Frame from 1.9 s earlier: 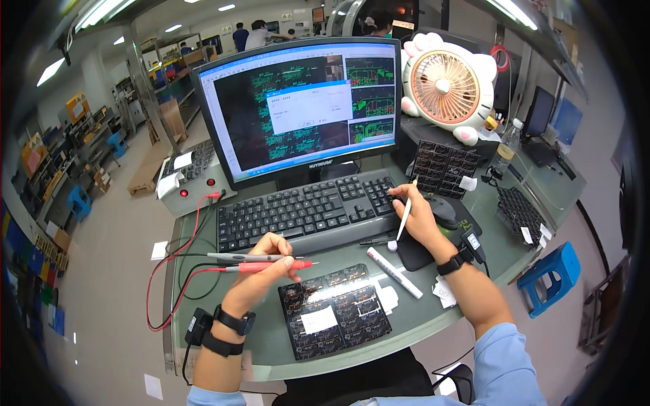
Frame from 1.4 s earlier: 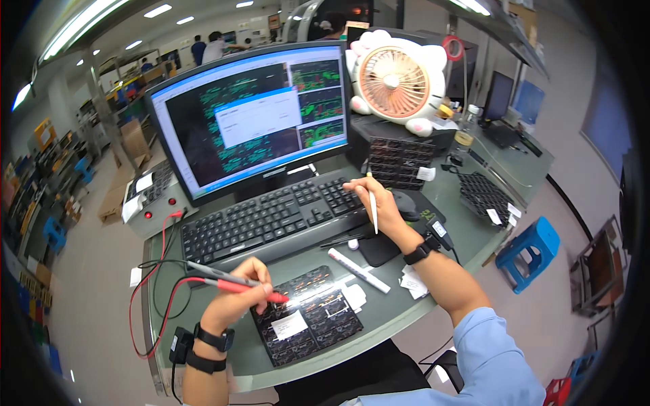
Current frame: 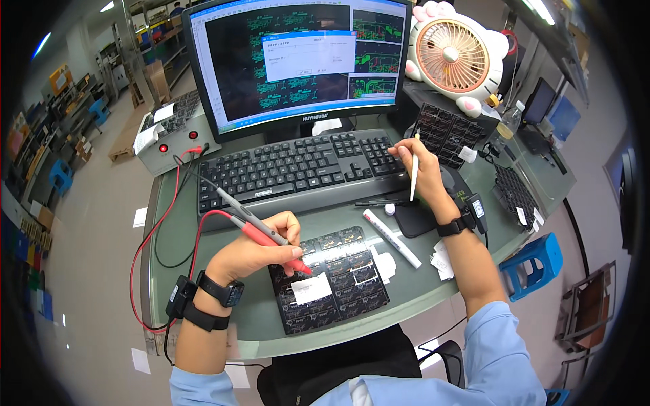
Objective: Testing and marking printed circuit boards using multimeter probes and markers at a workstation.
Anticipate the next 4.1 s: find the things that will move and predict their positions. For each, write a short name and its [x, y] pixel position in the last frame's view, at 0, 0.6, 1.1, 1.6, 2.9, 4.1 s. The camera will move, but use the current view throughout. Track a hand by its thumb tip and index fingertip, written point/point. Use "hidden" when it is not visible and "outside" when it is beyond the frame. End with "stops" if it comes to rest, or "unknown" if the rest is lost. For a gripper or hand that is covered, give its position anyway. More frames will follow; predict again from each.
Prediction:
red multimeter probe: [274, 248] [279, 263] [282, 261] [284, 260] [44, 217] [239, 239]
grey multimeter probe: [254, 220] [265, 231] [267, 229] [269, 228] [27, 229] [218, 227]
white craft knife with yellow collar: [414, 171] [410, 159] [397, 158] [398, 154] [424, 174] [370, 240]
left hand: [303, 251]/[289, 241] [301, 270]/[287, 260] [303, 268]/[292, 258] [306, 268]/[296, 259] [39, 197]/[48, 199] [241, 217]/[257, 214]
right hand: [401, 148]/[398, 146] [395, 142]/[394, 142] [384, 145]/[383, 143] [387, 140]/[390, 139] [416, 153]/[416, 148] [355, 259]/[349, 228]

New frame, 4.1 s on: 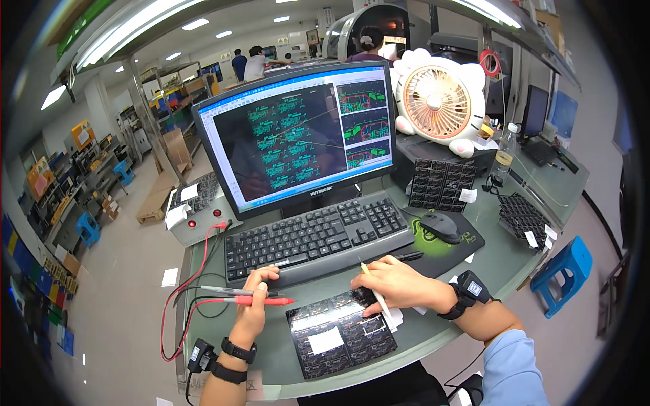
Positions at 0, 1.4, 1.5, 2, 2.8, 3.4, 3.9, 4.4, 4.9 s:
red multimeter probe: [262, 301] [257, 300] [261, 304] [267, 316] [272, 322] [273, 319] [275, 321] [272, 314] [276, 321]
grey multimeter probe: [244, 292] [236, 291] [240, 293] [249, 299] [252, 308] [254, 302] [253, 303] [253, 296] [253, 303]
white craft knife with yellow collar: [378, 294] [390, 281] [390, 281] [389, 283] [384, 300] [353, 340] [355, 359] [358, 366] [290, 315]
white paper slip: [326, 340] [326, 340] [326, 340] [326, 340] [326, 340] [326, 340] [327, 351] [326, 345] [334, 351]
left hand: [262, 284]/[277, 281] [269, 290]/[271, 286] [277, 299]/[275, 294] [285, 316]/[289, 310] [294, 323]/[296, 318] [296, 320]/[298, 314] [295, 321]/[298, 317] [292, 316]/[295, 311] [296, 325]/[299, 319]
right hand: [365, 313]/[358, 286] [375, 299]/[363, 275] [376, 300]/[364, 276] [376, 303]/[366, 280] [370, 319]/[357, 295] [345, 344]/[337, 339] [343, 360]/[341, 354] [347, 369]/[343, 361] [268, 320]/[274, 300]

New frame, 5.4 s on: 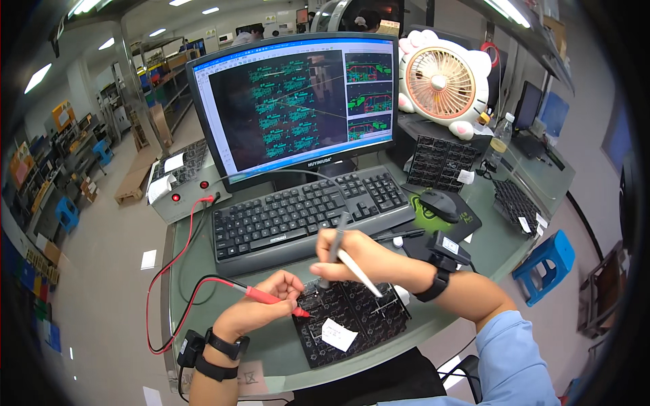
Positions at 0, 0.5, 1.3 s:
grey multimeter probe: [336, 244] [373, 275] [374, 289]
white craft knife with yellow collar: [355, 271] [389, 286] [382, 295]
left hand: [298, 303]/[301, 291] [302, 291]/[292, 292] [298, 308]/[285, 301]
right hand: [311, 269]/[326, 264] [353, 286]/[357, 289] [351, 307]/[356, 298]

